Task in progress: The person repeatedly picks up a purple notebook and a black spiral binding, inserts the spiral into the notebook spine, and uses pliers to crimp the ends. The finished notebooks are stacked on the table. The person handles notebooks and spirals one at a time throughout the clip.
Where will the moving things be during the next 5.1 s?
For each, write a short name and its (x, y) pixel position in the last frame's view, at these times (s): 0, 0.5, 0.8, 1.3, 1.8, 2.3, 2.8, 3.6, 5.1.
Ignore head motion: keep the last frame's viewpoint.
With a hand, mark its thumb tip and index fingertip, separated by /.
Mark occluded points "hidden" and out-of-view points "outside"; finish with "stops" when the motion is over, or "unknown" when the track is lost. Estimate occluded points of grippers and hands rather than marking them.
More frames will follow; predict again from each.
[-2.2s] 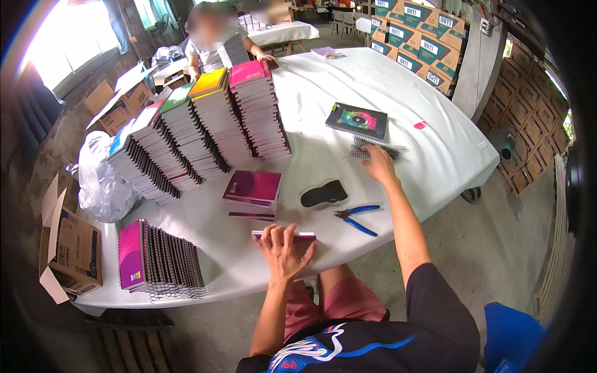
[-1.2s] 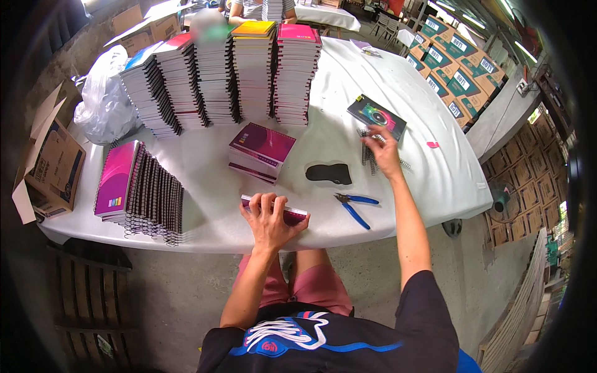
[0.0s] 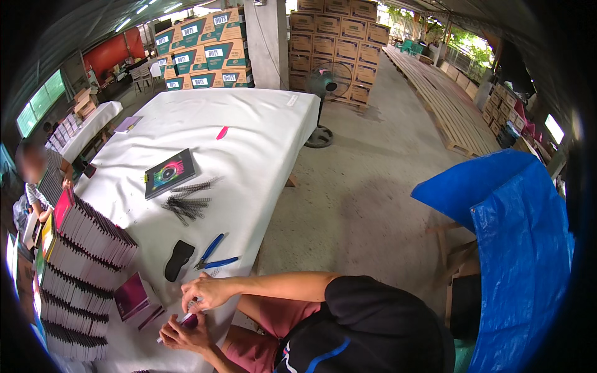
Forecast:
purple notebook: (185, 324) (185, 322) (186, 324) (186, 322) (187, 321) (193, 322) (191, 322) (190, 322) (161, 333)
blue-handled pliers: (213, 256) (213, 256) (213, 256) (213, 256) (213, 256) (213, 256) (213, 256) (213, 256) (185, 329)
black rubber pad: (178, 260) (178, 260) (178, 260) (178, 260) (178, 260) (178, 255) (192, 282) (188, 309) (173, 287)
black spiral binding: (196, 299) (220, 287) (215, 276) (215, 276) (216, 272) (225, 271) (223, 273) (220, 284) (182, 300)
left hand: (194, 308)/(173, 317) (209, 302)/(182, 312) (204, 303)/(188, 315) (206, 299)/(187, 314) (202, 304)/(181, 311) (205, 307)/(188, 319) (204, 309)/(186, 321) (204, 313)/(165, 325) (176, 328)/(145, 344)
right hand: (196, 310)/(188, 310) (207, 310)/(195, 307) (201, 302)/(189, 297) (201, 303)/(190, 301) (199, 299)/(190, 296) (187, 256)/(176, 258) (199, 284)/(189, 291) (186, 305)/(173, 310) (199, 339)/(175, 328)

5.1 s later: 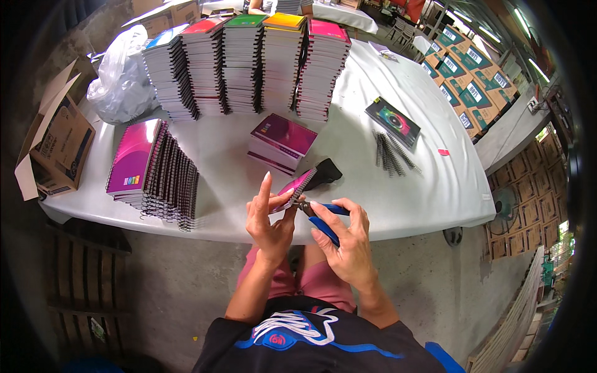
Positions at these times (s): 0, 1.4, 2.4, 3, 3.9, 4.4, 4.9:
purple notebook: (293, 189) (181, 161) (138, 159) (131, 155) stops
purple notebook: (284, 134) (284, 134) (284, 134) (281, 138) (299, 195) (291, 194) (292, 193)
blue-handled pliers: (322, 215) (378, 205) stops
black spiral binding: (302, 186) (184, 145) (139, 155) (144, 156) stops
black spiral binding: hidden hidden hidden hidden hidden (379, 143) (345, 196)
left hand: (296, 199)/(266, 174) (144, 216)/(120, 207) (123, 191)/(115, 174) (91, 238)/(84, 219) (304, 204)/(306, 187) (319, 199)/(297, 188) (318, 203)/(298, 188)
right hand: (315, 232)/(316, 205) (219, 122)/(221, 97) (176, 95)/(174, 96) (257, 114)/(270, 97) (365, 157)/(383, 136) (390, 145)/(384, 130) (336, 199)/(333, 188)

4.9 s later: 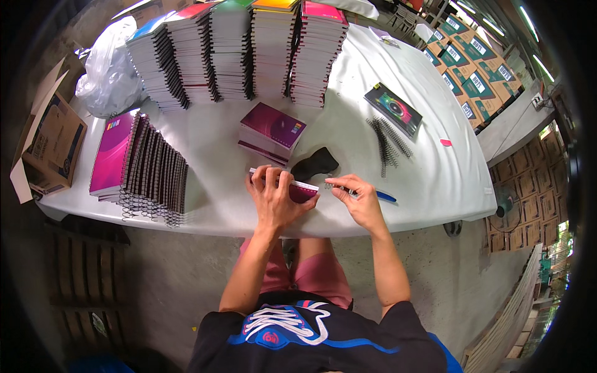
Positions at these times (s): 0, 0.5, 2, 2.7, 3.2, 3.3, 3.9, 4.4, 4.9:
purple notebook: (285, 185) (287, 184) (296, 189) (285, 203) (288, 203) (288, 203) (296, 203) (295, 205) (289, 199)
blue-handled pliers: (382, 196) (382, 196) (382, 196) (382, 196) (382, 196) (382, 196) (382, 196) (382, 196) (365, 194)
black rubber pad: (314, 164) (314, 164) (314, 164) (345, 171) (334, 198) (309, 198) (321, 182) (304, 183) (311, 170)
black spiral binding: (341, 189) (334, 188) (336, 195) (328, 217) (338, 214) (331, 218) (322, 214) (307, 207) (300, 190)
left hand: (312, 195)/(291, 179) (314, 194)/(293, 179) (320, 199)/(297, 182) (303, 211)/(281, 200) (307, 210)/(283, 197) (307, 211)/(283, 196) (306, 212)/(281, 187) (305, 214)/(270, 177) (277, 186)/(262, 174)
right hand: (332, 192)/(328, 180) (325, 194)/(321, 183) (328, 191)/(325, 185) (329, 177)/(324, 169) (321, 199)/(311, 193) (319, 194)/(307, 188) (317, 193)/(307, 185) (304, 188)/(292, 178) (353, 196)/(364, 171)

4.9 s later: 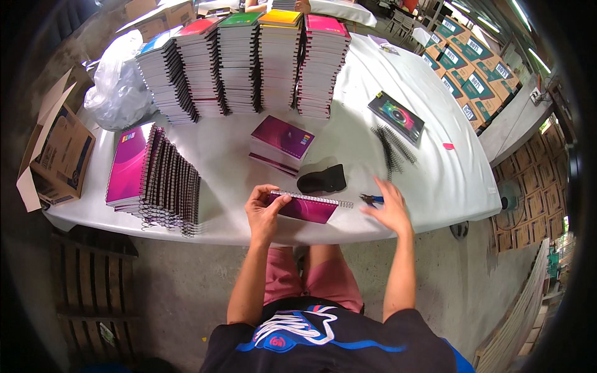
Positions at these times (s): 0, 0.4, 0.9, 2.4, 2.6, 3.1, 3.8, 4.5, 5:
purple notebook: (302, 207) (309, 191) (308, 188) (133, 162) (133, 161) (128, 162) stops
purple notebook: (283, 137) (283, 137) (283, 137) (283, 137) (283, 137) (283, 137) (293, 129) stops
blue-handled pliers: (374, 200) (358, 217) (335, 225) (383, 203) stops
black spiral binding: (312, 199) (313, 189) (315, 187) (115, 164) (114, 164) stops
left hand: (289, 195)/(275, 184) (304, 195)/(256, 170) (302, 200)/(259, 179) (109, 187)/(110, 178) (112, 187)/(115, 174) (88, 291)/(73, 267) (268, 140)/(252, 122) (266, 121)/(258, 115) (288, 130)/(284, 115)
right hand: (362, 203)/(372, 178) (348, 226)/(353, 204) (323, 231)/(321, 210) (142, 124)/(147, 121) (147, 109)/(149, 116) (280, 114)/(292, 96) (303, 135)/(314, 130) (304, 137)/(317, 132) (335, 140)/(347, 131)

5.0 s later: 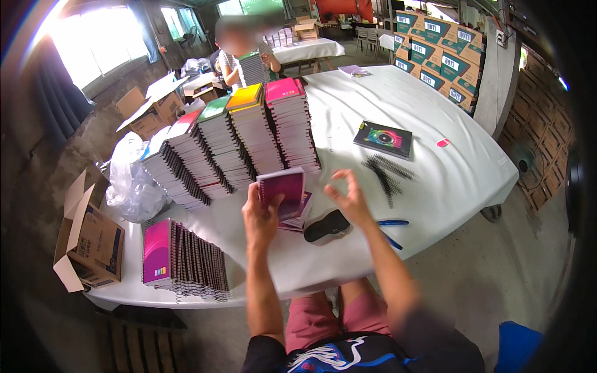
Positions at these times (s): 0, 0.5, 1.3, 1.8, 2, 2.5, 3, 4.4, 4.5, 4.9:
purple notebook: (282, 194) (295, 257) (296, 264) (295, 263) (298, 261) (304, 260) (307, 262) (316, 264) stops
black rubber pad: (326, 226) (326, 226) (326, 226) (326, 226) (326, 226) (326, 226) (324, 228) (329, 242) (338, 253) (318, 244)
black spiral binding: hidden (392, 163) (342, 248) (340, 254) (339, 258) (339, 257) (350, 264) (333, 262) (331, 264) (323, 262)
left hand: (279, 196)/(271, 185) (302, 263)/(313, 248) (324, 260)/(307, 260) (325, 260)/(306, 259) (330, 260)/(305, 256) (335, 262)/(307, 251) (330, 264)/(308, 257) (327, 268)/(288, 253) stops
right hand: (324, 190)/(334, 177) (396, 170)/(392, 160) (341, 249)/(336, 245) (336, 254)/(330, 253) (336, 258)/(335, 260) (334, 250)/(330, 251) (340, 226)/(328, 220) (330, 240)/(320, 236) (324, 253)/(313, 250) (324, 237)/(317, 231)

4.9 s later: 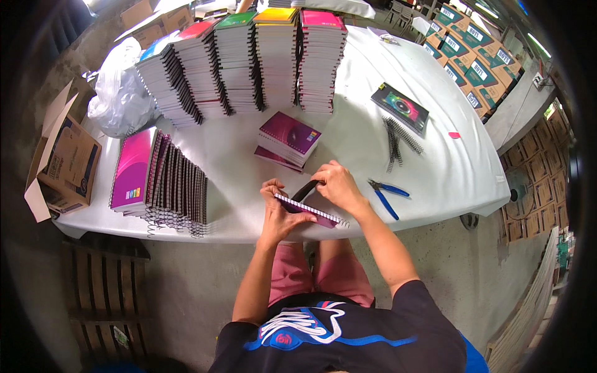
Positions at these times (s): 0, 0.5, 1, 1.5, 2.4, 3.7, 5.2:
purple notebook: (306, 212) (312, 193) (310, 180) (298, 191) (177, 98) (128, 168) (128, 168)
purple notebook: (289, 132) (289, 132) (289, 132) (289, 132) (289, 132) (289, 132) (275, 208)
blue-handled pliers: (386, 194) (387, 197) (334, 218) (356, 201) (391, 199) stops
black rubber pad: (305, 190) (324, 181) stops
black spiral binding: (312, 211) (316, 187) (308, 178) (301, 175) hidden (145, 166) (145, 166)
left hand: (317, 218)/(278, 190) (299, 199)/(291, 191) (302, 201)/(296, 196) (281, 190)/(253, 178) (111, 223)/(102, 209) (90, 281)/(79, 247) (308, 213)/(281, 204)
right hand: (319, 184)/(312, 176) (383, 205)/(387, 189) (323, 232)/(320, 208) (352, 207)/(356, 190) (153, 61)/(132, 50) (247, 112)/(254, 93) (399, 127)/(397, 119)

